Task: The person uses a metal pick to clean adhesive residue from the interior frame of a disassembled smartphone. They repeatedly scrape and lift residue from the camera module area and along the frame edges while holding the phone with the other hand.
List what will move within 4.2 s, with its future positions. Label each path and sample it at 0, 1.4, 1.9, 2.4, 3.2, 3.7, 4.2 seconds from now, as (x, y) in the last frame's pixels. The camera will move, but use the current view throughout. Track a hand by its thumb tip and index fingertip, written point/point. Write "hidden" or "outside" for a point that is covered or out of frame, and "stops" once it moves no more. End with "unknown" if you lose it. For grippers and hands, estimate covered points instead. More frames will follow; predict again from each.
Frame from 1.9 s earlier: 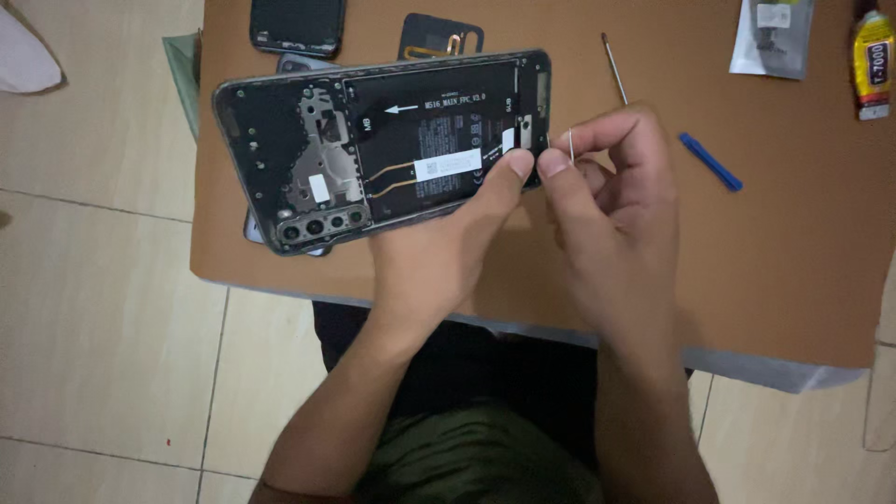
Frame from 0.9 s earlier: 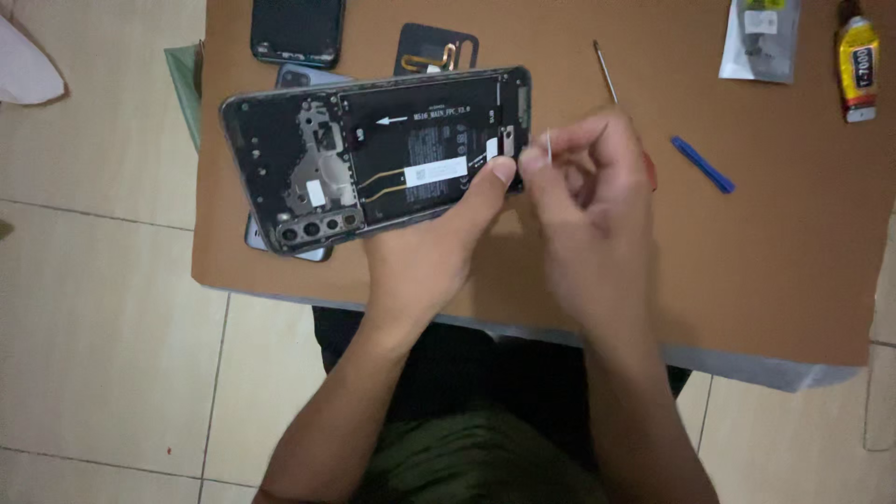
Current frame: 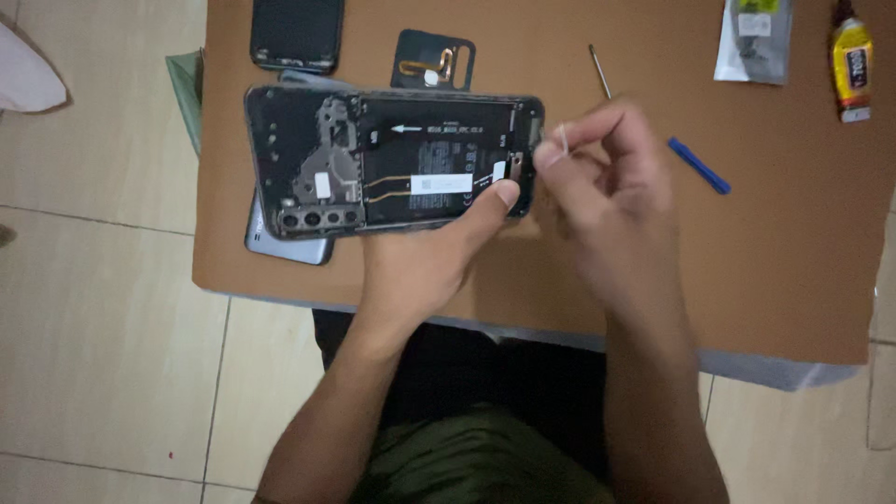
disassembled black smartphone: (393, 161) (385, 149) (403, 156) (382, 151) (383, 146) (371, 158) (365, 158)
thin metal tweezers (pick): (567, 154) (595, 186) (606, 142) (598, 183) (610, 192) (591, 185) (597, 194)
left hand: (509, 188)/(499, 164) (498, 176)/(495, 139) (516, 194)/(503, 167) (497, 177)/(487, 135) (496, 169)/(486, 139) (502, 164)/(484, 139) (492, 161)/(474, 140)
right hand: (545, 149)/(565, 150) (535, 162)/(533, 115) (566, 81)/(561, 147) (532, 171)/(535, 117) (549, 174)/(552, 160) (554, 144)/(546, 148) (537, 175)/(540, 162)

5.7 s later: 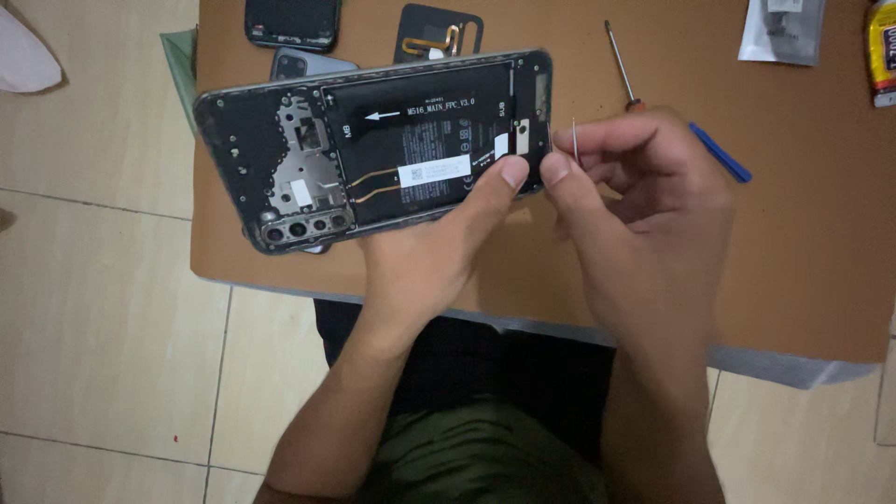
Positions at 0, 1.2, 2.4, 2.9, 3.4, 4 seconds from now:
disassembled black smartphone: (375, 151) (386, 162) (389, 137) (402, 144) (419, 158) (414, 160)
thin metal tweezers (pick): (577, 160) (564, 125) (569, 140) (563, 154) (556, 163) (575, 188)
left hand: (515, 166)/(506, 143) (510, 178)/(498, 148) (488, 219)/(471, 153) (487, 234)/(475, 170) (497, 252)/(494, 196) (498, 257)/(498, 128)
right hand: (556, 158)/(575, 144) (549, 132)/(565, 122) (557, 161)/(562, 138) (548, 171)/(553, 154) (541, 179)/(547, 163) (557, 200)/(567, 185)

